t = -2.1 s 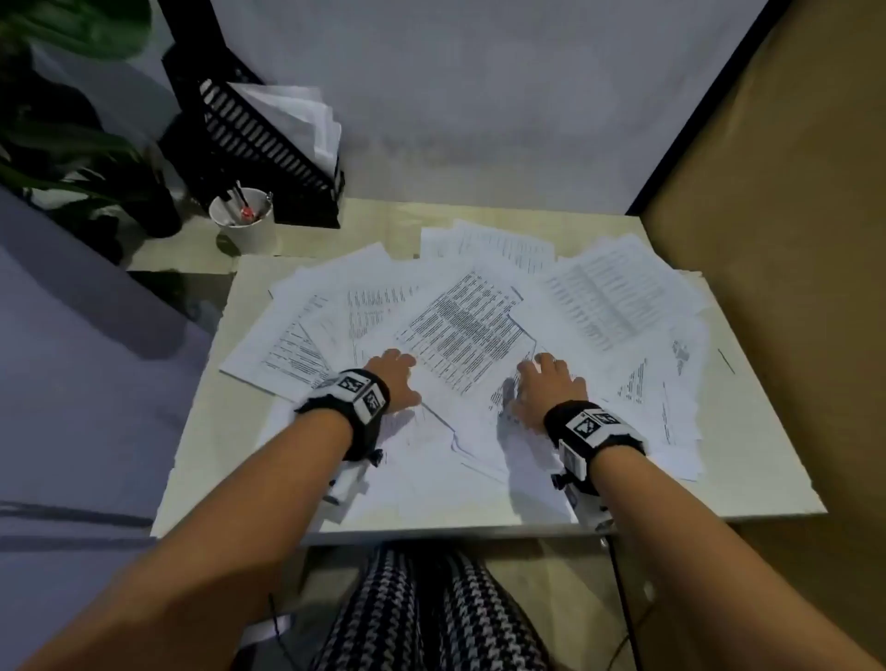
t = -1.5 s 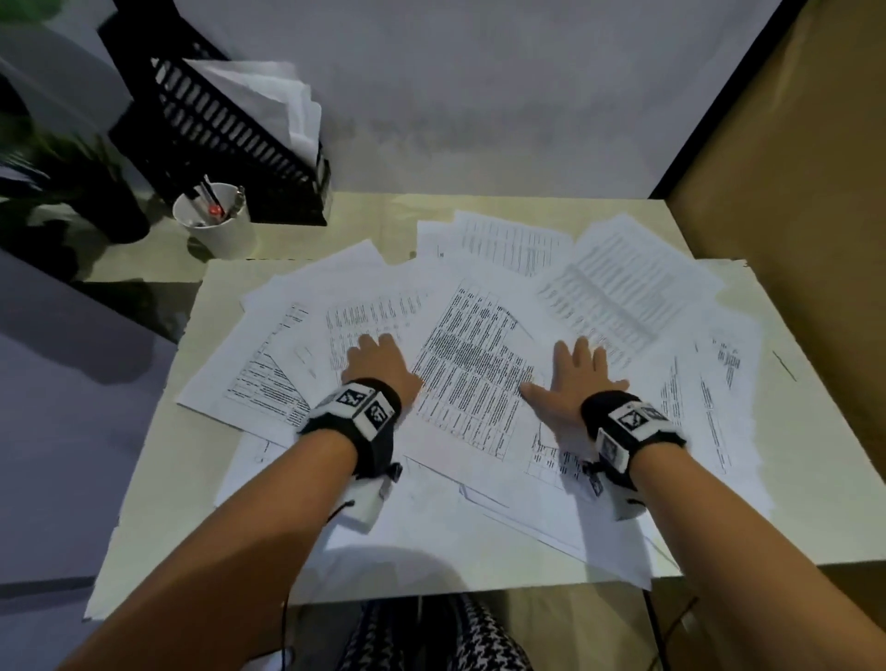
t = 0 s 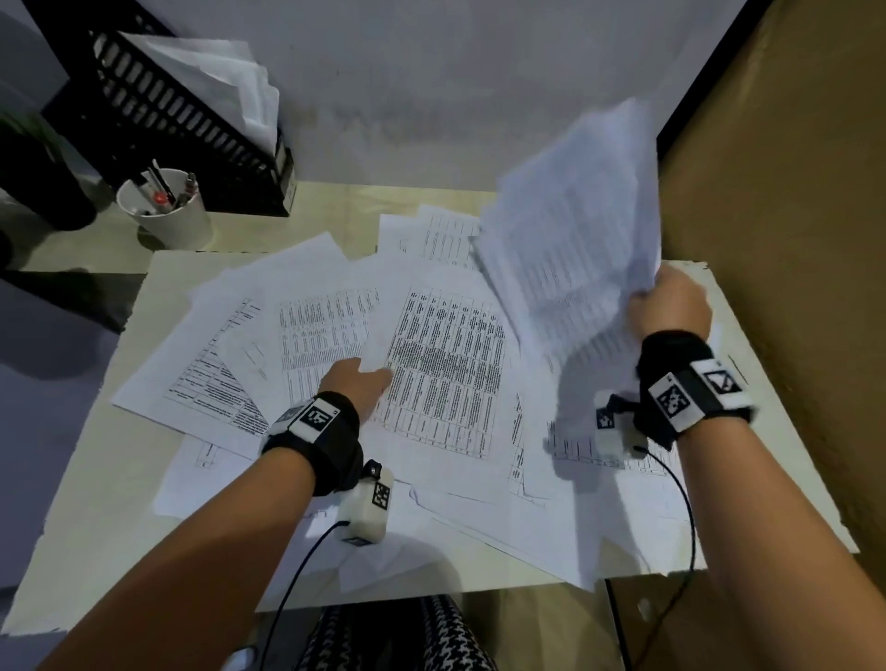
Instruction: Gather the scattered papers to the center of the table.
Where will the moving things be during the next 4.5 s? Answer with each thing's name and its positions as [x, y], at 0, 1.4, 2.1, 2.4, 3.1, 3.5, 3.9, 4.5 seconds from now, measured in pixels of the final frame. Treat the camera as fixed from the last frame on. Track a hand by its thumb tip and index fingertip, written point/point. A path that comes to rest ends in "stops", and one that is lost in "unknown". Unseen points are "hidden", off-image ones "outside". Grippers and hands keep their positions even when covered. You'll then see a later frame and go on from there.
stack of printed papers: [440, 376] [436, 374] [431, 369] [432, 386] [437, 384] [428, 381] [403, 375] [409, 360]
bunch of faintly printed sheets: hidden hidden hidden hidden [628, 396] [628, 396] [593, 396] [596, 386]
left hand: [388, 371]/[390, 380] [381, 401]/[372, 399] [375, 386]/[379, 376] [386, 397]/[386, 386] [359, 374]/[349, 388] [378, 382]/[369, 386] [349, 380]/[341, 383] [358, 366]/[346, 363]
right hand: [653, 291]/[650, 294] [611, 395]/[634, 389] [760, 201]/[740, 175] [735, 182]/[713, 151] [528, 370]/[548, 373] [485, 374]/[502, 385] [553, 398]/[591, 364] [587, 373]/[600, 373]

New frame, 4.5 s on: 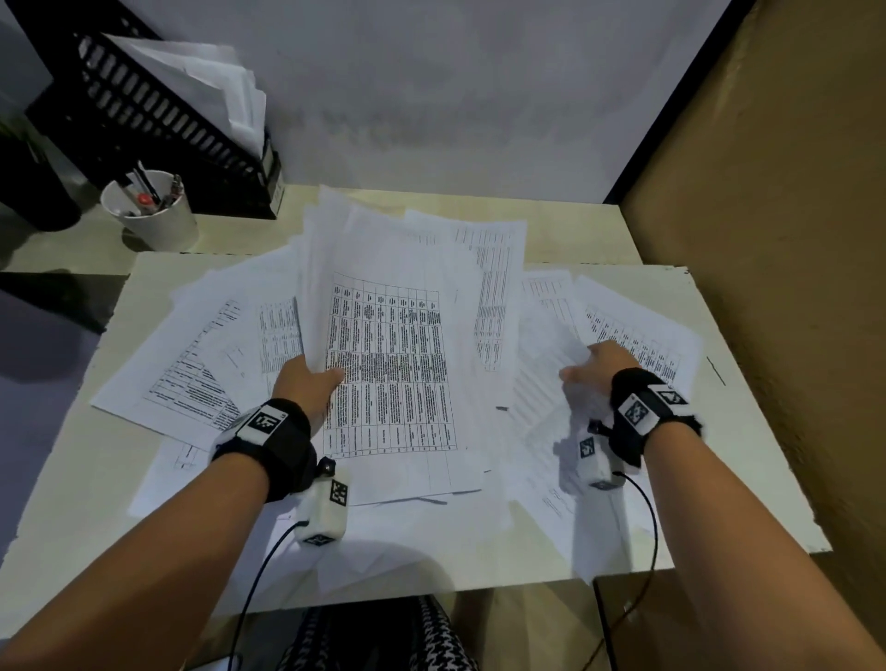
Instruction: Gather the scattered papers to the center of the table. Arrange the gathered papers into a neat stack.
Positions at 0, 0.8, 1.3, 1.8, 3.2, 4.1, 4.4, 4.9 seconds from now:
stack of printed papers: [392, 362] [400, 375] [403, 375] [410, 377] [416, 387] [409, 358] [410, 360] [365, 350]
bunch of faintly printed sheets: [574, 387] [565, 367] [575, 355] [581, 372] [625, 187] hidden hidden hidden
left hand: [340, 368]/[329, 364] [349, 380]/[340, 378] [353, 382]/[342, 377] [356, 384]/[349, 384] [367, 357]/[351, 365] [361, 363]/[323, 348] [360, 363]/[337, 360] [322, 367]/[310, 339]
right hand: [568, 375]/[581, 375] [540, 377]/[617, 351] [578, 366]/[613, 371] [583, 394]/[608, 408] [719, 224]/[704, 203] [485, 357]/[481, 339] [490, 331]/[487, 330] [502, 325]/[531, 312]

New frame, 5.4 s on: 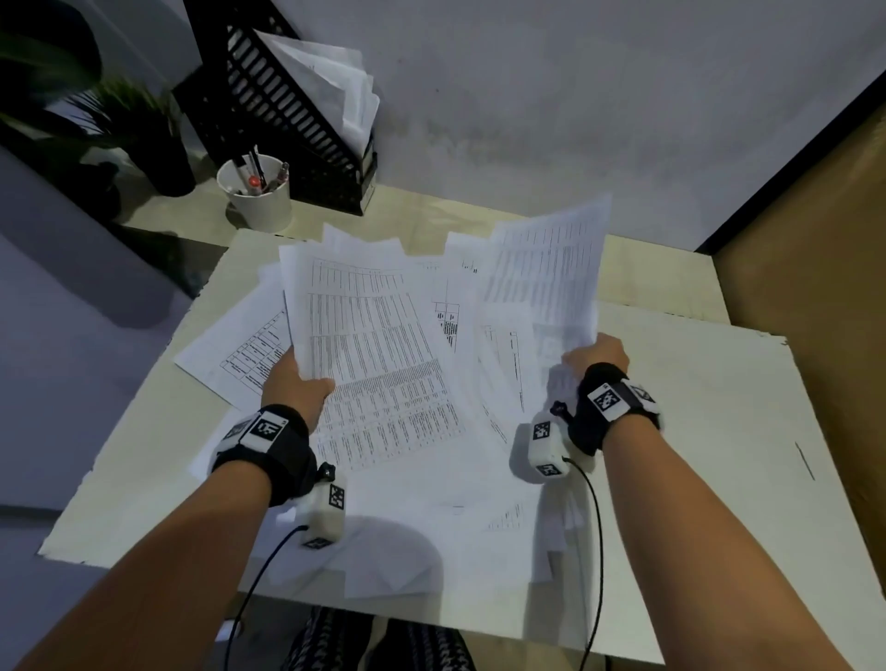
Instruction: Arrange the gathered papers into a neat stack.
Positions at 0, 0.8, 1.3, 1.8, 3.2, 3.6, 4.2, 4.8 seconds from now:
stack of printed papers: [381, 374] [319, 378] [317, 394] [332, 389] [417, 400] [402, 384] [384, 403] [366, 408]
sheet with faint printed table: [543, 297] [484, 357] [422, 384] [458, 348] hidden hidden hidden hidden
printed text sheets: [249, 349] [249, 349] [249, 349] hidden [321, 368] hidden hidden hidden
left hand: [332, 384]/[324, 357] [265, 392]/[263, 354] [279, 406]/[269, 369] [282, 400]/[276, 364] [315, 379]/[292, 373] [330, 383]/[313, 372] [331, 388]/[321, 369] [302, 404]/[298, 357]
right hand: [575, 356]/[579, 357] [553, 376]/[550, 368] [457, 398]/[479, 400] [529, 354]/[520, 366] [543, 404]/[553, 391] [514, 373]/[509, 376] [433, 404]/[485, 353] [483, 413]/[532, 401]

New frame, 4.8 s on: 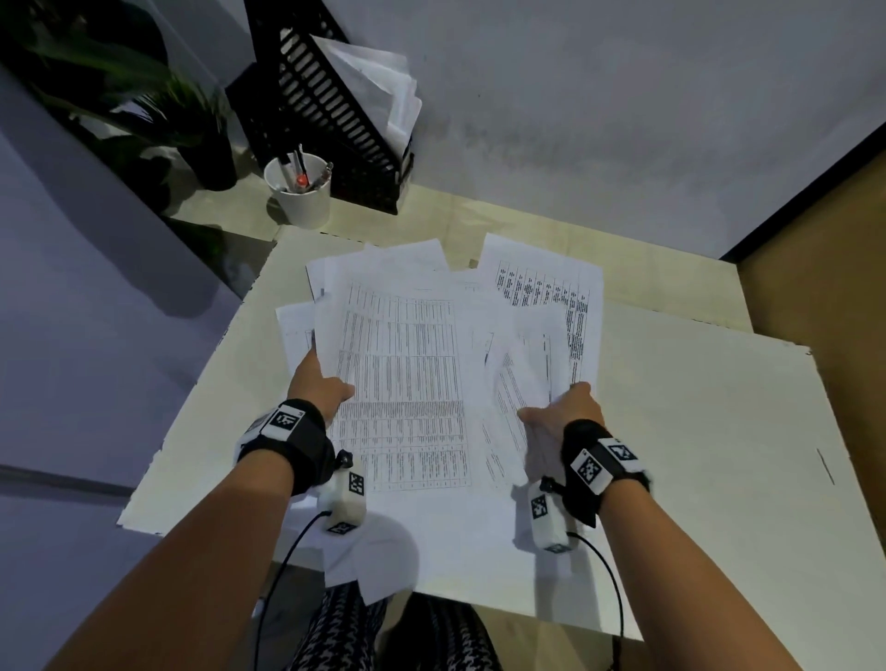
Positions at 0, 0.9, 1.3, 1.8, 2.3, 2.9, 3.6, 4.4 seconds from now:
stack of printed papers: [408, 401] [416, 389] [436, 397] [415, 403] [391, 372] [383, 404] [410, 394] [417, 380]
sheets with bold printed tables: [554, 304] [554, 304] [554, 304] [556, 330] [550, 339] [524, 369] [620, 183] hidden
left hand: [350, 395]/[345, 351] [358, 378]/[349, 337] [374, 343]/[363, 341] [362, 396]/[353, 357] [330, 374]/[325, 334] [311, 405]/[308, 360] [348, 384]/[349, 344] [367, 381]/[342, 348]
right hand: [520, 410]/[566, 400] [741, 275]/[735, 254] [523, 392]/[529, 384] [540, 365]/[571, 362] [566, 372]/[594, 372] [530, 422]/[563, 409] [693, 252]/[704, 229] [449, 391]/[487, 375]

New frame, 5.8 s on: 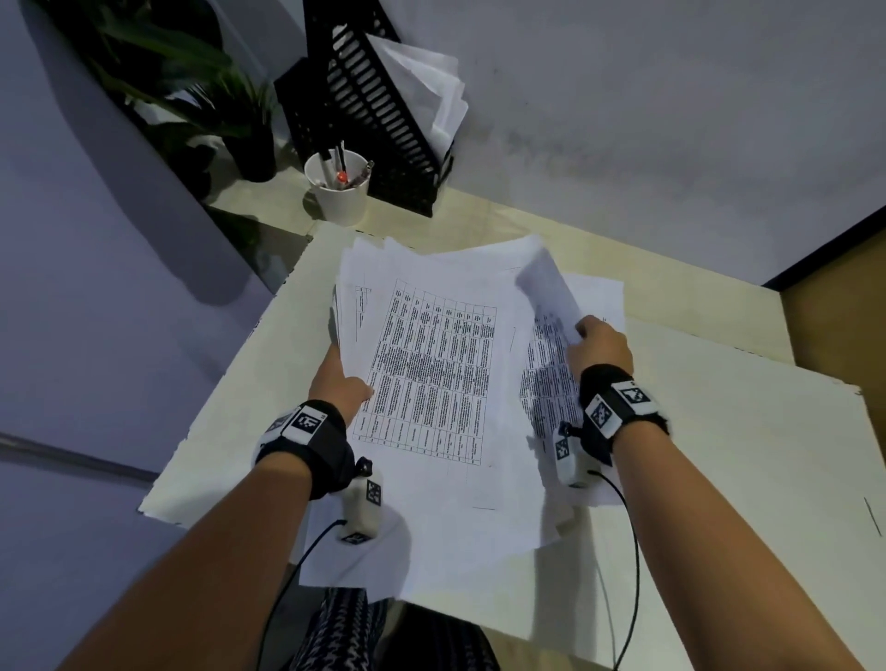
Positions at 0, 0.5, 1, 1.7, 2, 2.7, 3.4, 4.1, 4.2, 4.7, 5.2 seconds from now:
stack of printed papers: [429, 387] [447, 385] [459, 418] [447, 419] [446, 420] [469, 419] [481, 405] [473, 403] [476, 397] [586, 242] [606, 230]
left hand: [366, 390]/[357, 340] [397, 371]/[372, 344] [421, 338]/[388, 334] [387, 391]/[373, 358] [388, 394]/[376, 363] [430, 374]/[396, 342] [404, 348]/[400, 359] [424, 370]/[408, 356] [425, 368]/[418, 346] [498, 247]/[479, 208] [532, 265]/[507, 225]
right hand: [582, 347]/[578, 338] [798, 238]/[797, 200] [526, 401]/[538, 375] [563, 383]/[583, 388] [554, 379]/[591, 371] [801, 262]/[806, 234] [584, 398]/[574, 403] [502, 395]/[560, 373] [513, 392]/[574, 369] [659, 292]/[672, 266] [654, 289]/[738, 269]

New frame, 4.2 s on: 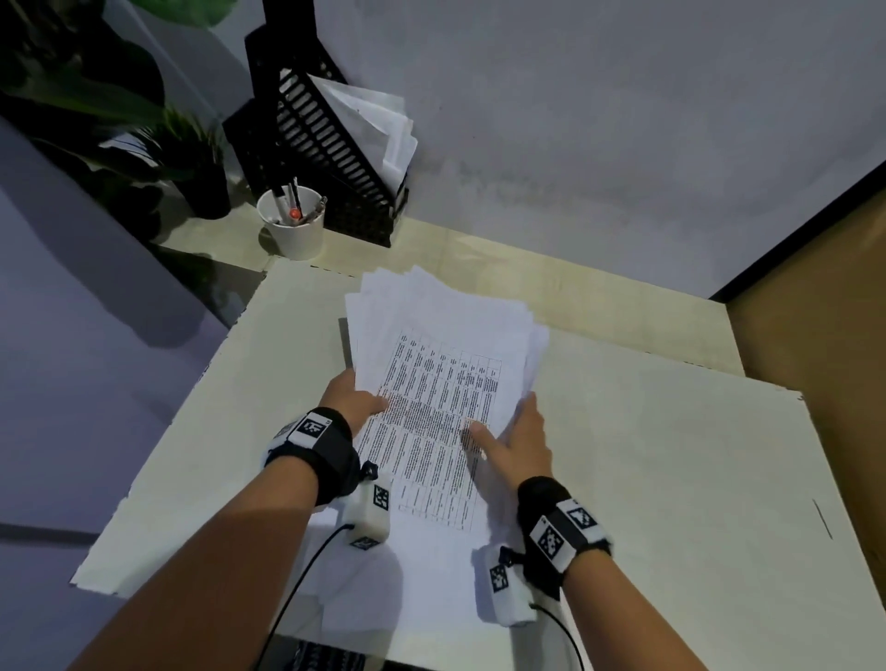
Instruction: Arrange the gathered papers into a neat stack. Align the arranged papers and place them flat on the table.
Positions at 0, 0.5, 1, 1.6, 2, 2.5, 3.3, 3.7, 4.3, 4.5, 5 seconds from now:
stack of printed papers: [436, 429] [527, 275] [541, 266] [548, 256] [524, 260] [508, 289] [525, 311] [535, 337] [518, 330] [516, 320] [507, 331]
left hand: [384, 403]/[376, 381] [442, 284]/[424, 246] [474, 302]/[448, 263] [484, 259]/[458, 215] [477, 273]/[462, 236] [480, 293]/[457, 259] [401, 269]/[400, 262] [429, 327]/[423, 305] [426, 297]/[413, 279] [422, 284]/[411, 266] [429, 255]/[414, 235]
right hand: [472, 423]/[532, 395] [600, 319]/[609, 295] [590, 320]/[668, 296] [669, 238]/[813, 169] [654, 180]/[695, 163] [528, 223]/[527, 154] [617, 340]/[629, 333] [587, 395]/[606, 377] [608, 367]/[631, 344] [613, 362]/[638, 335] [628, 335]/[646, 297]

